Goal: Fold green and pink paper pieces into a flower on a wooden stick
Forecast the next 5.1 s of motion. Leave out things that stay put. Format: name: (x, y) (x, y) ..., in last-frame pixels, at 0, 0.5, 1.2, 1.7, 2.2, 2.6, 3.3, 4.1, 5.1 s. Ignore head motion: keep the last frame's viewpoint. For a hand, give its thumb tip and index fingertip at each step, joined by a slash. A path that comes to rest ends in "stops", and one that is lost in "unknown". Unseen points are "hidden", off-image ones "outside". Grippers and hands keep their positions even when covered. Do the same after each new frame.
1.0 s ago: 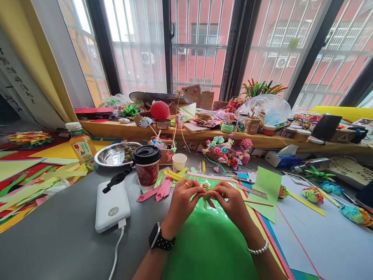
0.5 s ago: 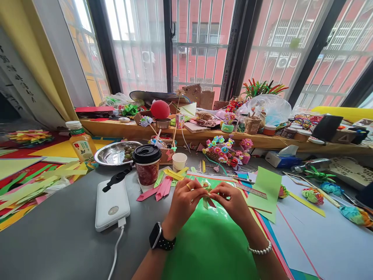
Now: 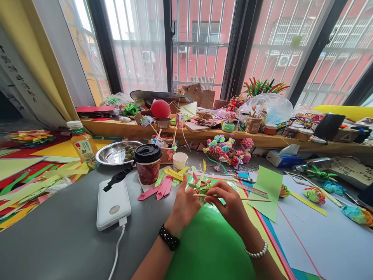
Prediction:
left hand: (192, 174)/(203, 183) (197, 187)/(202, 182) (199, 182)/(206, 179) (198, 183)/(203, 181) (198, 184)/(204, 181) (198, 183)/(203, 181) (198, 183)/(204, 182) (197, 182)/(202, 181) (200, 185)/(204, 185)

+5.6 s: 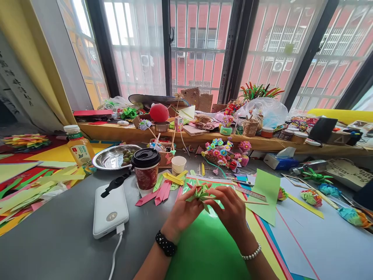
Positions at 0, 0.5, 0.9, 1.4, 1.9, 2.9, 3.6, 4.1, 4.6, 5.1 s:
green and pink paper flower: (201, 193) (197, 187) (202, 183) (202, 182) (207, 181) (206, 186) (209, 193) stops
left hand: (197, 186)/(202, 186) (187, 179)/(198, 178) (191, 183)/(194, 180) (192, 182)/(194, 185) (193, 183)/(193, 182) (196, 186)/(194, 185) (199, 188)/(198, 187) (209, 198)/(211, 189) (206, 194)/(209, 191) (206, 194)/(209, 192)
right hand: (208, 199)/(208, 195) (213, 194)/(213, 198) (217, 190)/(217, 198) (221, 188)/(217, 193) (226, 186)/(223, 192) (221, 188)/(219, 191) (219, 190)/(217, 186) (215, 193)/(212, 187) stops

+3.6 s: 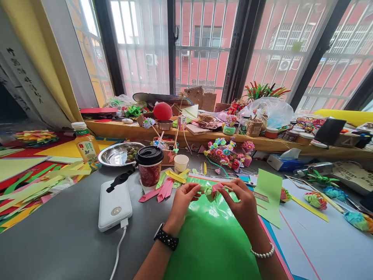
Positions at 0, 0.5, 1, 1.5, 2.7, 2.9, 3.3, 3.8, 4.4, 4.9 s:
green and pink paper flower: (211, 191) (211, 190) (211, 191) (211, 191) (210, 217) (210, 219) (213, 212) (214, 214) (211, 218) (211, 218)
thin wooden stick: (240, 198) (242, 199) (241, 200) (243, 200) (225, 200) (223, 201) (225, 198) (225, 201) (224, 203) (224, 204)
left hand: (202, 186)/(200, 186) (211, 197)/(213, 188) (208, 193)/(211, 190) (209, 193)/(211, 191) (214, 210)/(210, 205) (215, 211)/(210, 204) (216, 206)/(211, 201) stops
right hand: (221, 189)/(220, 185) (217, 192)/(215, 186) (216, 193)/(213, 187) (216, 192)/(214, 187) (212, 205)/(214, 207) (211, 204)/(214, 206) (215, 202)/(216, 201) (215, 204)/(217, 204) (213, 205)/(216, 206) (212, 205)/(216, 205)

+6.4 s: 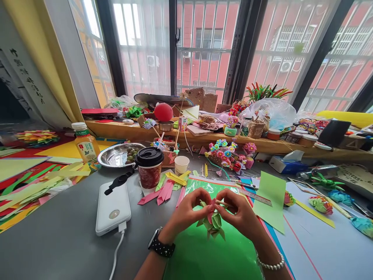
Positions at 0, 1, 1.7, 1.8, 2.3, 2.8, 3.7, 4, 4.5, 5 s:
left hand: (215, 207)/(212, 205) (214, 206)/(209, 205) (213, 205)/(208, 203) stops

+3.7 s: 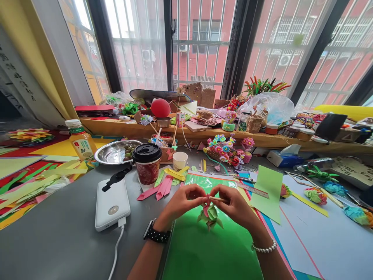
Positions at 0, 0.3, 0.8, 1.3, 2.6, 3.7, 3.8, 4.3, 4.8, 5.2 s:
green and pink paper flower: (210, 212) (210, 211) (211, 208) (211, 207) (212, 199) (210, 200) (210, 200) (210, 200) (209, 199) (205, 205)
thin wooden stick: (221, 201) (220, 200) (218, 195) (220, 196) (227, 193) (227, 196) stops
left hand: (209, 199)/(207, 199) (209, 198)/(206, 198) (209, 195)/(207, 196) (211, 197)/(207, 196) (210, 191)/(212, 188) (215, 197)/(212, 195) (215, 197)/(212, 195) (215, 197)/(213, 198) (215, 195)/(213, 199) (206, 187)/(209, 197)
right hand: (210, 202)/(212, 202) (210, 200)/(211, 200) (212, 196)/(210, 199) (212, 197)/(209, 197) (219, 191)/(215, 191) (217, 194)/(211, 189) (217, 194)/(211, 191) stops

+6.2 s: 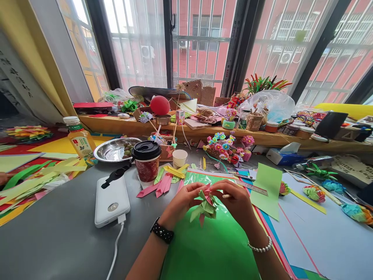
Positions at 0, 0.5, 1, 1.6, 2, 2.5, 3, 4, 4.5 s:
thin wooden stick: (226, 196) (224, 204) (222, 206) (220, 197) (218, 197) (221, 195) (221, 197) (219, 202) (219, 197)
right hand: (214, 192)/(209, 192) (214, 194)/(206, 194) (212, 195)/(204, 194) (210, 196)/(204, 194) (207, 196)/(205, 196) (209, 195)/(205, 194) stops

